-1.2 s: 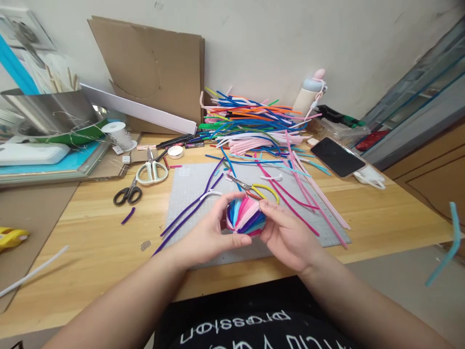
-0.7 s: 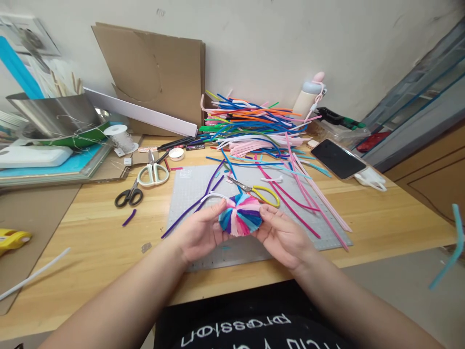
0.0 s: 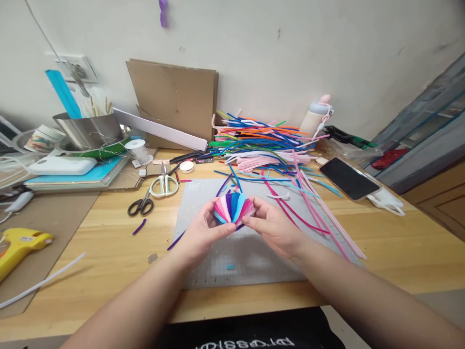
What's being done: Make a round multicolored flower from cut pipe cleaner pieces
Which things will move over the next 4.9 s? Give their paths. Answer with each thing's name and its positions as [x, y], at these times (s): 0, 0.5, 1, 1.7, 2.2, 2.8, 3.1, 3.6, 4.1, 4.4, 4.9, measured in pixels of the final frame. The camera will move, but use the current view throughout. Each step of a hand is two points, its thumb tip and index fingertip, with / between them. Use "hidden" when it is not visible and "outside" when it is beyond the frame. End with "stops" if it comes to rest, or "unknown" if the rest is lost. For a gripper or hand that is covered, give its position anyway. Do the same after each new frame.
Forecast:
multicolored pipe cleaner flower: [233, 209] [234, 213] [225, 214] [226, 227] [224, 240] [230, 219] [232, 219] [236, 237] [237, 241] [241, 223] [241, 211]
left hand: [237, 225]/[231, 200] [235, 222]/[231, 202] [218, 203]/[228, 199] [226, 208]/[237, 201] [221, 207]/[238, 205] [217, 203]/[236, 201] [231, 213]/[229, 212] [232, 212]/[232, 226] [233, 213]/[234, 231] [240, 218]/[244, 220] [215, 199]/[239, 204]
right hand: [242, 219]/[240, 208] [242, 221]/[235, 210] [256, 215]/[242, 209] [222, 243]/[228, 200] [216, 261]/[216, 212] [227, 227]/[222, 200] [236, 213]/[232, 210] [236, 215]/[233, 225] [236, 213]/[235, 228] [250, 196]/[243, 205] [247, 197]/[236, 194]

